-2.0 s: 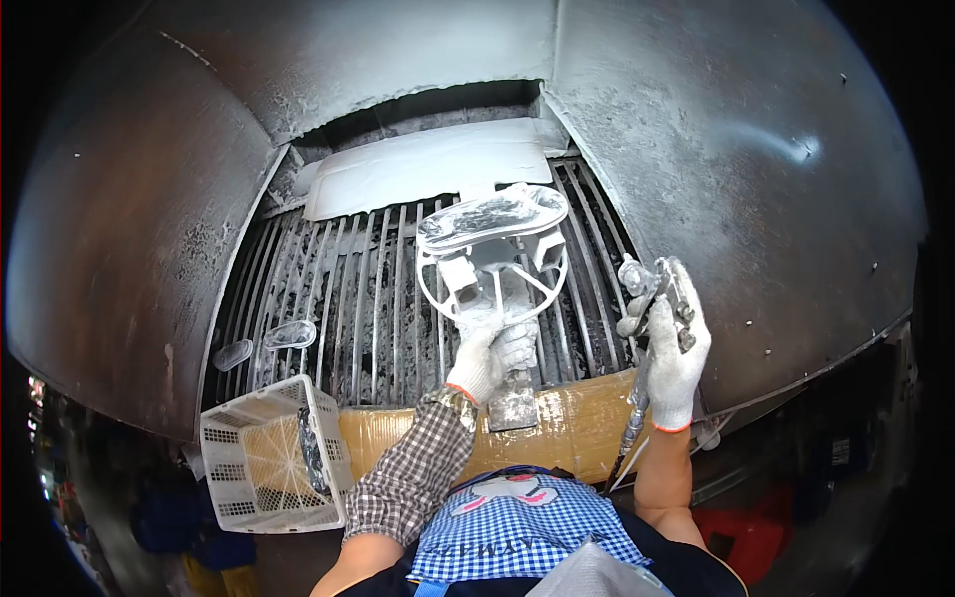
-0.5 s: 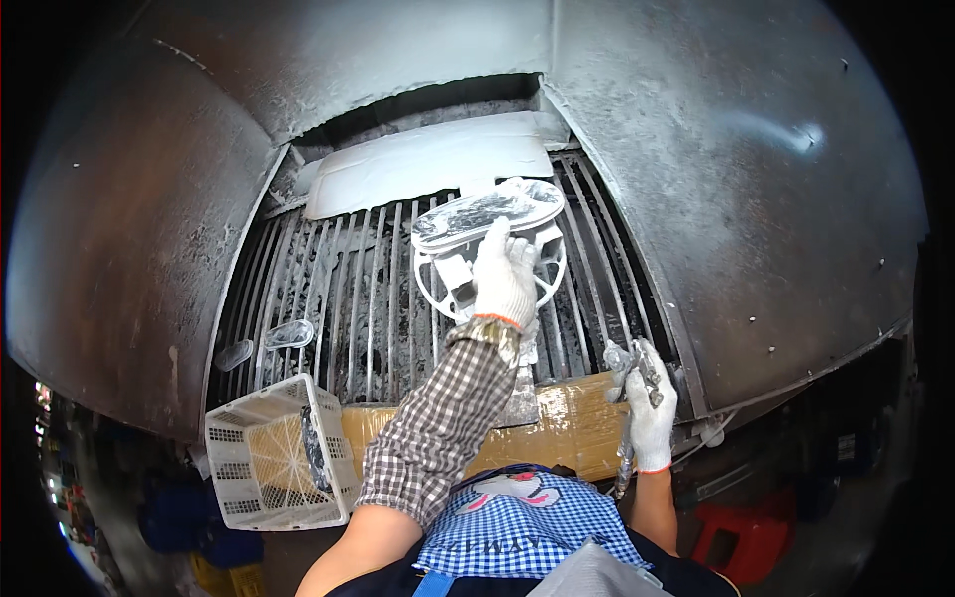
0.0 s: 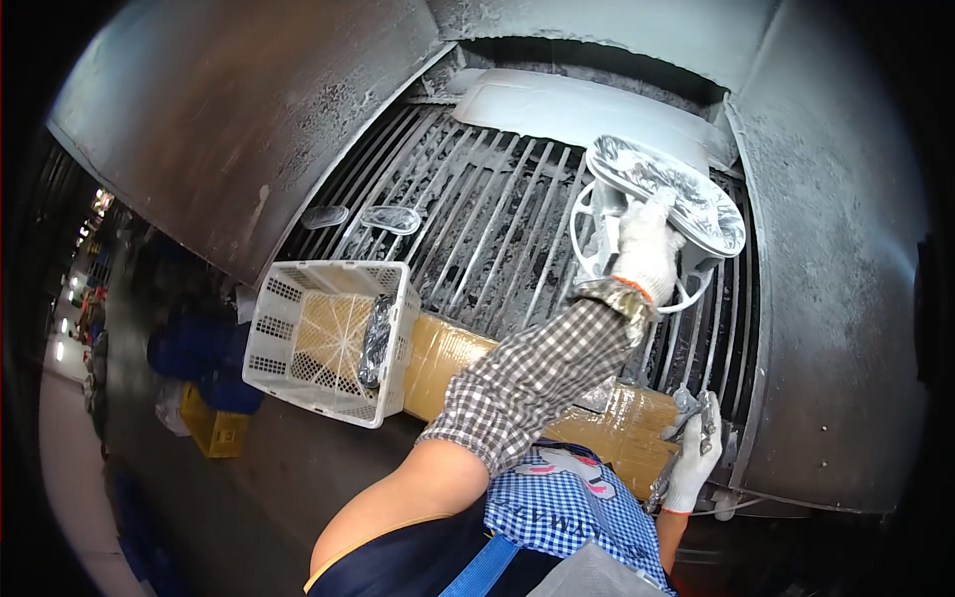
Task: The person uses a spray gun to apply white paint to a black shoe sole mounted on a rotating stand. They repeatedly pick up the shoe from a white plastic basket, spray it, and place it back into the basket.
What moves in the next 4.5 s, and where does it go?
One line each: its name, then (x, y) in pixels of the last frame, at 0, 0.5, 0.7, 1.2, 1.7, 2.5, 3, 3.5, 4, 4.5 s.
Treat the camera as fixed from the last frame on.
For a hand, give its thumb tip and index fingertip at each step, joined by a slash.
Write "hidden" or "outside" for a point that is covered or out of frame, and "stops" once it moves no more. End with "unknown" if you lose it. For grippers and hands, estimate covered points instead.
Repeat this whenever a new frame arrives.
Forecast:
paint-covered spray gun: (695, 415) (667, 406) (664, 403) (657, 401) (651, 397) (654, 404) (658, 407) (637, 410) (602, 414) (645, 398)
black shoe sole: (666, 194) (482, 237) (491, 286) (465, 237) (457, 233) stops
black shoe sole: (376, 340) (376, 340) (376, 340) (376, 340) (376, 340) (367, 336) (318, 300) (535, 356) (617, 374) (621, 367)
left hand: (662, 195)/(664, 191) (471, 236)/(474, 223) (482, 283)/(490, 275) (462, 250)/(473, 255) (399, 306)/(407, 295) (364, 359)/(339, 348) (287, 325)/(283, 313) (486, 356)/(500, 354) (559, 368)/(575, 373) (574, 368)/(587, 365)
right hand: (696, 416)/(705, 395) (662, 408)/(674, 387) (657, 406)/(667, 385) (649, 404)/(658, 382) (645, 394)/(657, 372) (651, 407)/(661, 384) (651, 412)/(662, 390) (624, 420)/(651, 388) (583, 429)/(606, 382) (630, 400)/(662, 364)

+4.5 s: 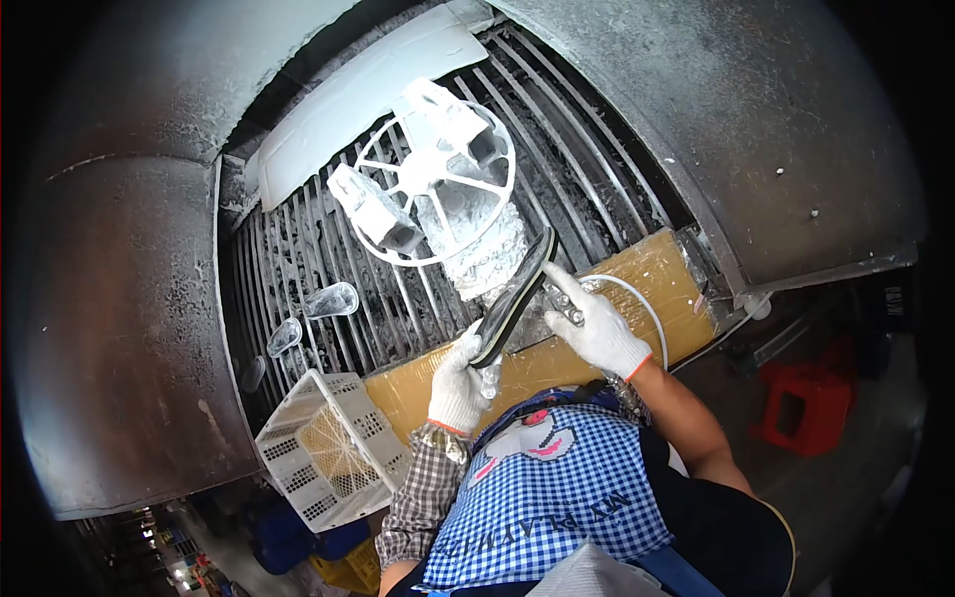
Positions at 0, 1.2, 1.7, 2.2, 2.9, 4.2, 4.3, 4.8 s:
paint-covered spray gun: (561, 303) (527, 359) (566, 328) (567, 328) (568, 323) (445, 221) (454, 214) (488, 189)
black shoe sole: (515, 297) (523, 272) (361, 136) (382, 138) stops
left hand: (472, 339)/(491, 319) (475, 308)/(471, 276) (301, 192)/(300, 165) (320, 176)/(322, 156) (325, 192)/(324, 180) (446, 264)/(453, 237) (448, 263)/(454, 234) (456, 266)/(462, 237)
right hand: (549, 318)/(548, 259) (524, 379)/(508, 333) (553, 345)/(553, 306) (557, 346)/(556, 308) (561, 343)/(559, 308) (441, 254)/(426, 191) (447, 242)/(436, 181) (479, 222)/(477, 165)

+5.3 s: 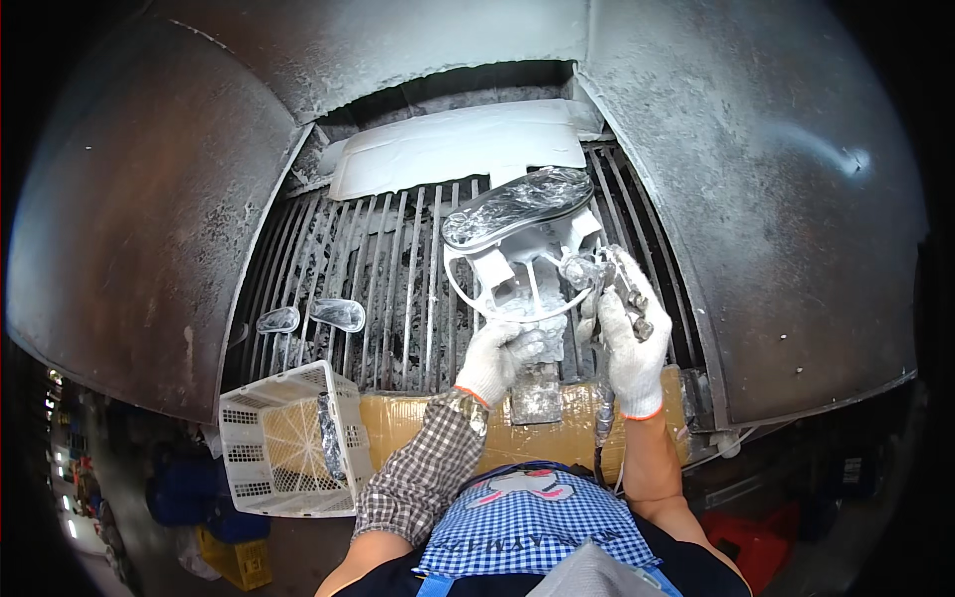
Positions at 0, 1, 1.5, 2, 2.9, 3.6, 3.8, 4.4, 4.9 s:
paint-covered spray gun: (610, 281) (643, 276) (667, 264) (664, 297) (671, 299) (632, 294) (628, 286) (622, 263) (637, 249)
left hand: (513, 331)/(523, 310) (498, 327)/(512, 312) (479, 324)/(492, 310) (449, 315)/(461, 300) (473, 321)/(488, 305) (429, 292)/(447, 284) (411, 282)/(438, 277) (389, 251)/(416, 252) (387, 231)/(416, 232)
right hand: (604, 298)/(606, 263) (635, 283)/(640, 248) (663, 269)/(666, 239) (664, 307)/(665, 268) (663, 314)/(667, 273) (629, 309)/(627, 268) (624, 300)/(623, 262) (621, 274)/(619, 239) (634, 255)/(633, 226)

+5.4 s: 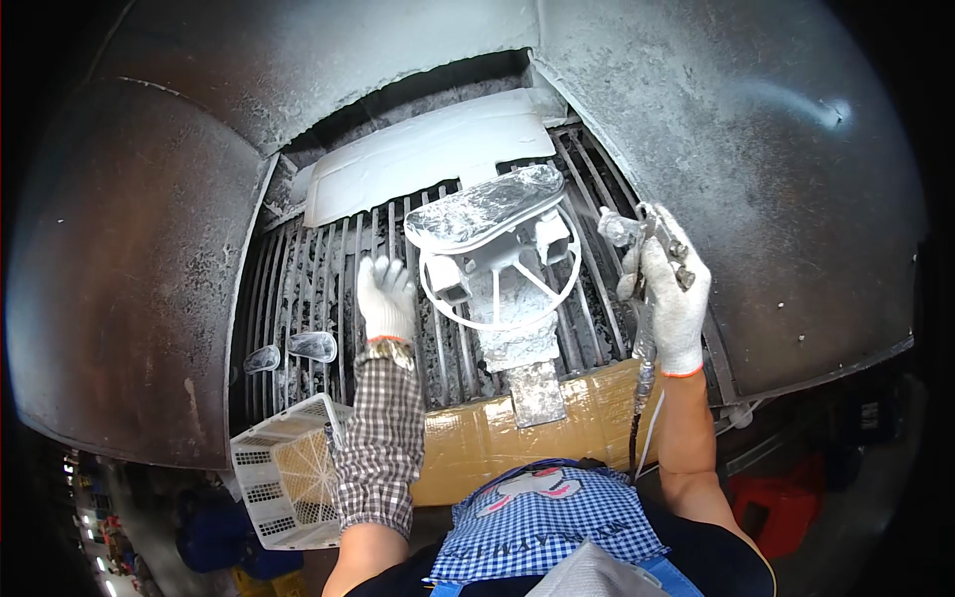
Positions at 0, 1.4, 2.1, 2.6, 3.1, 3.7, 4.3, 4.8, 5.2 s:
paint-covered spray gun: (648, 239) (666, 285) (659, 303) (621, 319) (620, 295) (641, 316) (632, 382) stops
left hand: (364, 258)/(390, 257) (429, 321)/(456, 316) (389, 308)/(410, 303) (428, 334)/(456, 327) (452, 339)/(477, 337) (441, 335)/(472, 318) (491, 336)/(510, 332) (477, 219)/(497, 215) (472, 213)/(478, 199)
right hand: (647, 241)/(645, 207) (667, 293)/(667, 253) (660, 313)/(657, 270) (619, 339)/(612, 287) (620, 312)/(615, 268) (638, 325)/(638, 292) (621, 380)/(634, 364) (613, 396)/(634, 364) (623, 389)/(637, 362)

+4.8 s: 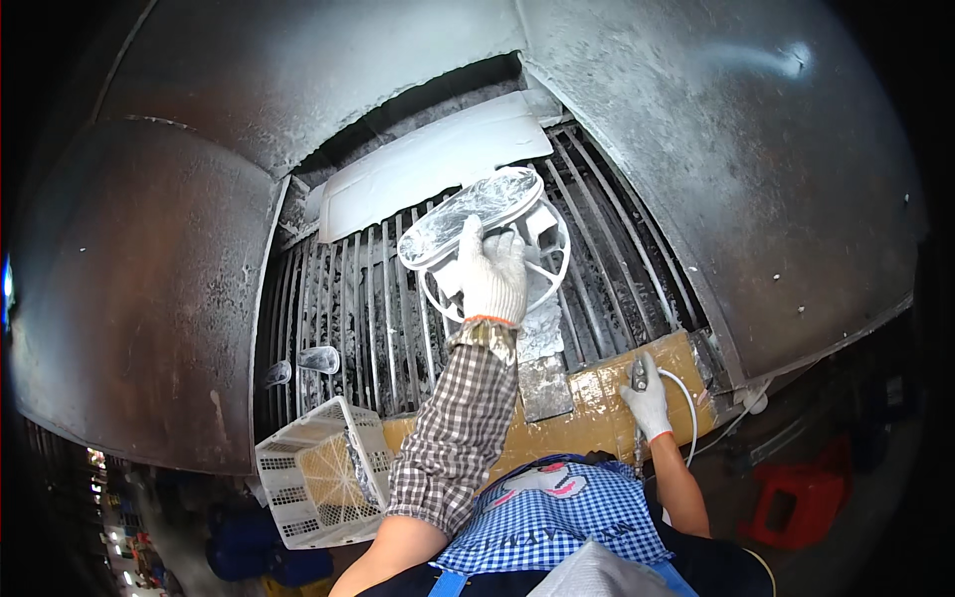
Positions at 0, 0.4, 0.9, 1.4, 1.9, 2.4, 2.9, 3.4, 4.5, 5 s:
paint-covered spray gun: (639, 375) (646, 374) (655, 374) (664, 371) (667, 369) (664, 368) (656, 367) (654, 372) (596, 385) (573, 383)
black shoe sole: (470, 216) (438, 221) (336, 328) (404, 367) (360, 349) stops
black shoe sole: (363, 467) (363, 467) (363, 467) (363, 467) (363, 467) (363, 467) (368, 457) (355, 471) (530, 367) (547, 349)
left hand: (469, 220)/(491, 215) (462, 214)/(468, 201) (357, 329)/(356, 314) (418, 367)/(423, 359) (391, 357)/(401, 358) (340, 436)/(338, 430) (396, 481)/(366, 484) (352, 484)/(353, 481) (502, 397)/(501, 372) (514, 388)/(524, 363)
right hand: (625, 387)/(645, 354) (635, 380)/(648, 351) (642, 376)/(654, 350) (654, 380)/(663, 349) (660, 371)/(667, 342) (652, 378)/(658, 349) (647, 377)/(652, 346) (643, 383)/(648, 353) (590, 406)/(595, 353) (565, 401)/(567, 345)

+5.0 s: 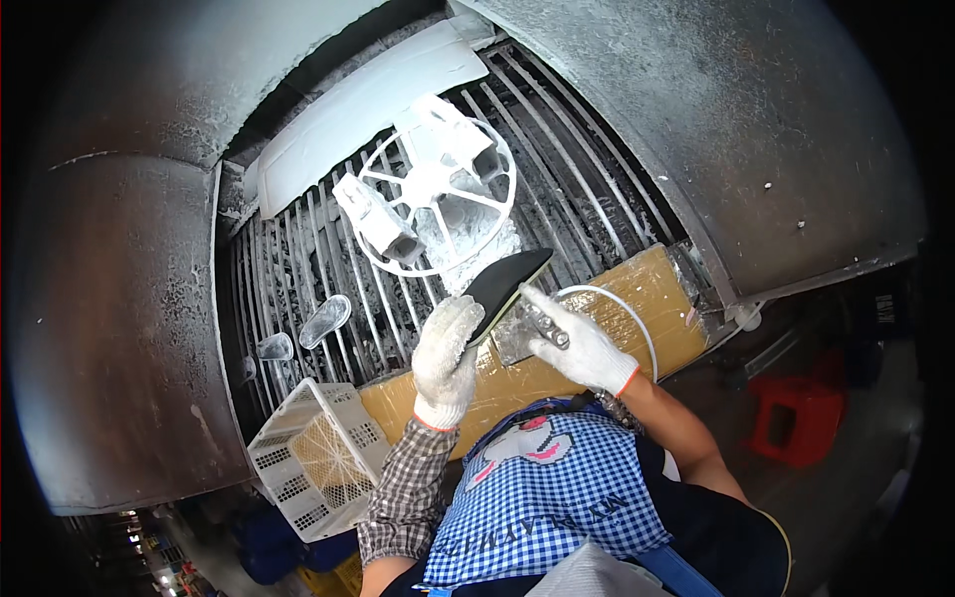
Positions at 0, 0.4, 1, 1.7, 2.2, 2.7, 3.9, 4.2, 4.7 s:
paint-covered spray gun: (540, 324) (521, 345) (599, 284) (609, 296) (612, 297) (606, 284) (442, 220) (470, 208) (511, 190)
black shoe sole: (503, 293) (499, 286) (444, 257) (367, 147) (371, 153) (372, 157) (365, 163) stops
left hand: (476, 340)/(479, 312) (475, 334)/(475, 309) (389, 303)/(377, 273) (310, 180)/(310, 159) (327, 185)/(327, 181) (312, 206)/(306, 200) (452, 285)/(451, 253) (447, 282)/(450, 254) (436, 284)/(443, 256)
right hand: (535, 345)/(527, 282) (517, 368)/(501, 307) (588, 305)/(591, 254) (598, 314)/(603, 269) (602, 315)/(606, 270) (594, 299)/(599, 255) (440, 246)/(435, 186) (463, 237)/(460, 178) (504, 216)/(505, 162)

